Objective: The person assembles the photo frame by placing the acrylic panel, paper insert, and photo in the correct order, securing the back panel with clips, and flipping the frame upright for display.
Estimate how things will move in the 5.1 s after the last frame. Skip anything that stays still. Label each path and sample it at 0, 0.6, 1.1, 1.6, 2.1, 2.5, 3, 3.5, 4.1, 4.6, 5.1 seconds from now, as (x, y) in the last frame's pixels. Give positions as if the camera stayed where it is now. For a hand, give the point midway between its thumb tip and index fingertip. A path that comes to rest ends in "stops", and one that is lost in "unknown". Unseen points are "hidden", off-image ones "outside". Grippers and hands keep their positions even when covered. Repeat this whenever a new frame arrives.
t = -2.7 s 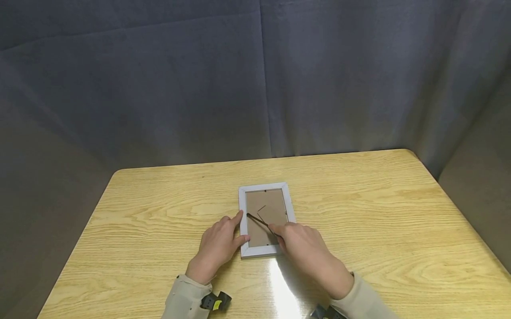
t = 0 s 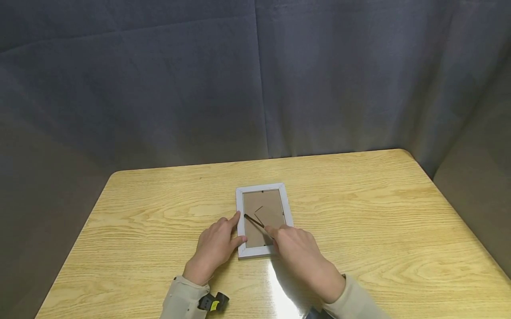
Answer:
black screwdriver: (271, 232) (271, 232) (271, 232) (271, 232) (271, 232) (271, 233) (270, 233) (271, 232) (284, 225) (296, 220) (301, 220)
right hand: (271, 231) (272, 231) (273, 231) (273, 232) (272, 232) (271, 233) (270, 233) (271, 231) (281, 219) (292, 214) (296, 213)

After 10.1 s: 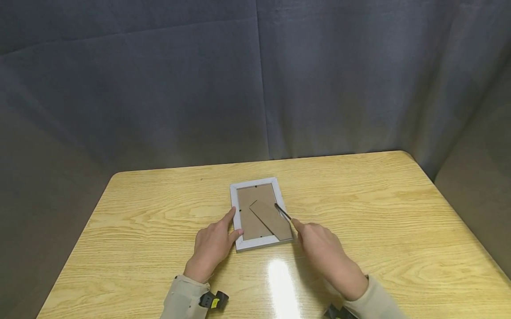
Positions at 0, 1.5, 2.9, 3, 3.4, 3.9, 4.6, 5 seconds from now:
black screwdriver: (296, 226) (295, 227) (291, 241) (292, 241) (293, 246) stops
right hand: (296, 224) (292, 221) (285, 234) (285, 235) (288, 240) (291, 242) (294, 246) (290, 243)

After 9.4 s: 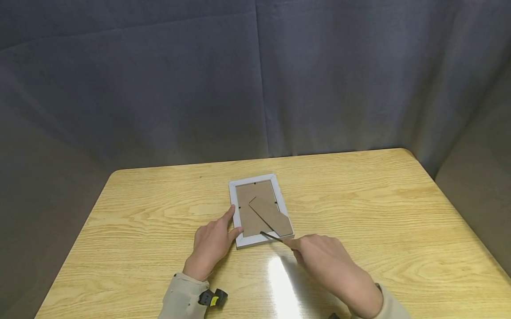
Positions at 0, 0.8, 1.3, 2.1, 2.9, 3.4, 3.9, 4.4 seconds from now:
black screwdriver: (292, 246) (293, 246) (292, 247) (292, 246) (290, 245) (293, 240) (297, 226) (304, 215)
right hand: (290, 241) (292, 242) (290, 240) (291, 241) (292, 245) (290, 236) (292, 221) (299, 209)

